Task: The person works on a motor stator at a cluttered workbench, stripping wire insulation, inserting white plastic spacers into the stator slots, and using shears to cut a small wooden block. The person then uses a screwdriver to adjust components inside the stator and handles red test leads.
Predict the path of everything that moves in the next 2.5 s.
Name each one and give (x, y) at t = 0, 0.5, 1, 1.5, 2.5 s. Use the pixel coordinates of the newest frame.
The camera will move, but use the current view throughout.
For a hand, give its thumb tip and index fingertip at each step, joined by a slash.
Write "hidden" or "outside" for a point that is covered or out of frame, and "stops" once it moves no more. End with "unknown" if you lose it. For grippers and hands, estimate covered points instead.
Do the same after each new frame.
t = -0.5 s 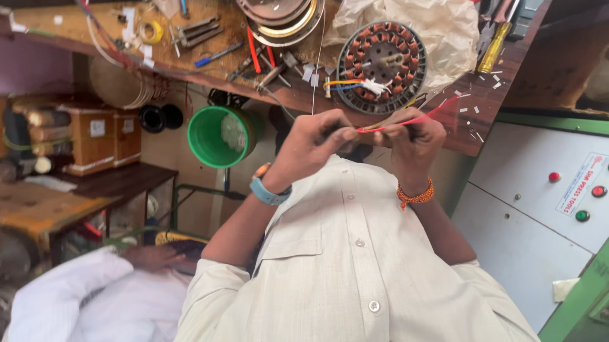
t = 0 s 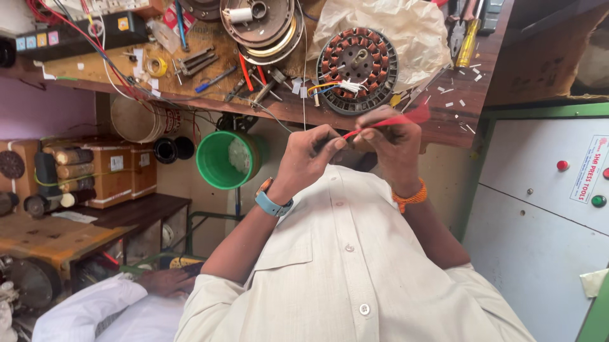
red test lead wires: (385, 123) (369, 123) (361, 124) (396, 111) (374, 115)
left hand: (342, 140)/(341, 144) (328, 137)/(325, 137) (326, 134)/(321, 131) (308, 115)/(305, 108) (334, 126)/(337, 122)
right hand: (364, 129)/(365, 125) (349, 121)/(351, 121) (346, 121)/(351, 120) (385, 108)/(383, 115) (385, 110)/(379, 111)

